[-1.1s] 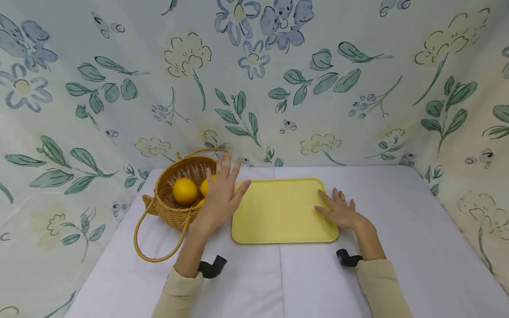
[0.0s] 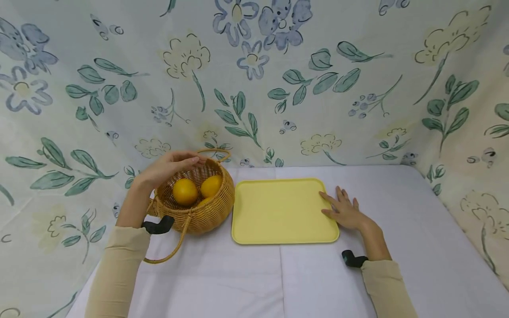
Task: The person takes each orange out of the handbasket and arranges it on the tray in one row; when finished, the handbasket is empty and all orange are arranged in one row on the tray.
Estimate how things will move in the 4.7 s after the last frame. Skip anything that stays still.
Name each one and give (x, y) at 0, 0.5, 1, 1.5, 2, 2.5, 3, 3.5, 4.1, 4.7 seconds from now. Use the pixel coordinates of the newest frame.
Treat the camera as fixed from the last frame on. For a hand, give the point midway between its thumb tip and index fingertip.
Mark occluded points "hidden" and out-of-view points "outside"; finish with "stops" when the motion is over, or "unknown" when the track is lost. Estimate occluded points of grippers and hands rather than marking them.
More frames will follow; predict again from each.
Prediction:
orange: (212, 186) (212, 186) (212, 186) (211, 187) (210, 187) (208, 180) (204, 169) (220, 162) (241, 168) (258, 181)
left hand: (204, 160) (210, 171) (216, 181) (218, 186) (217, 185) (212, 176) (200, 165) (219, 158) (244, 165) (266, 179)

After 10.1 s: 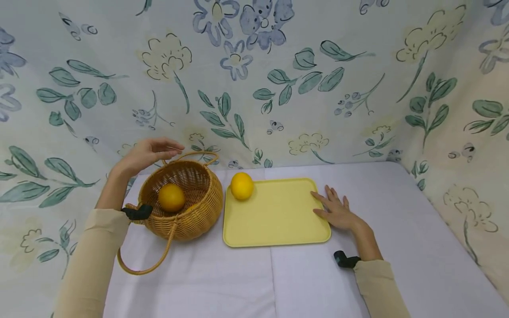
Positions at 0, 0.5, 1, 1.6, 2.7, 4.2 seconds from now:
orange: (171, 198) (171, 198) (171, 198) (173, 198) (179, 199) (194, 191)
left hand: (183, 151) (189, 171) (180, 186) (177, 194) (190, 195) (200, 185)

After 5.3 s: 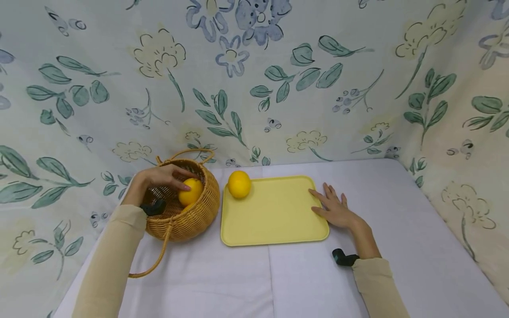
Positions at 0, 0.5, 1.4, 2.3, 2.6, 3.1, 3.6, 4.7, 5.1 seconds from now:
orange: (190, 192) (191, 193) (191, 187) (193, 161) (215, 162) (245, 171) (265, 178) stops
left hand: (198, 184) (197, 186) (198, 181) (195, 154) (218, 152) (252, 161) (274, 170) (273, 171) (271, 177)

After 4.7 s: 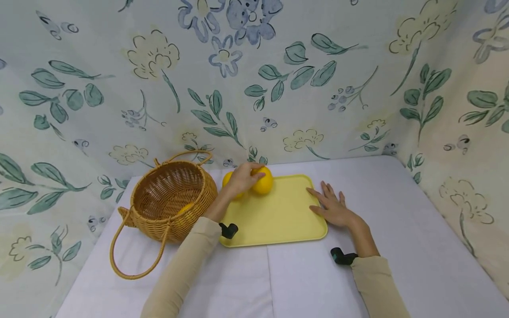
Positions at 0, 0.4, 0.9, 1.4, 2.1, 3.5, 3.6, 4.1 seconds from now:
left hand: (270, 170) (268, 176) (262, 177) (264, 177) (262, 176) (255, 167) (242, 164) (199, 152)

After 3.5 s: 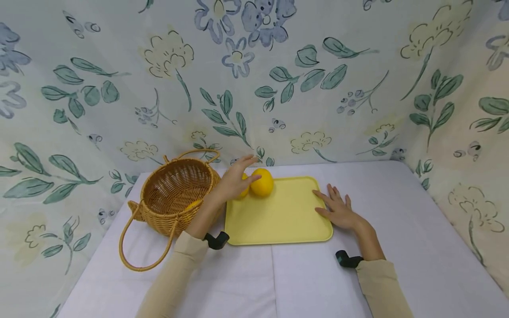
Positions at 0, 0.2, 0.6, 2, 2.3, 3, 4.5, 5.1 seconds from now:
left hand: (263, 167) (251, 163) (210, 149) (196, 188) (197, 195) (199, 199) stops

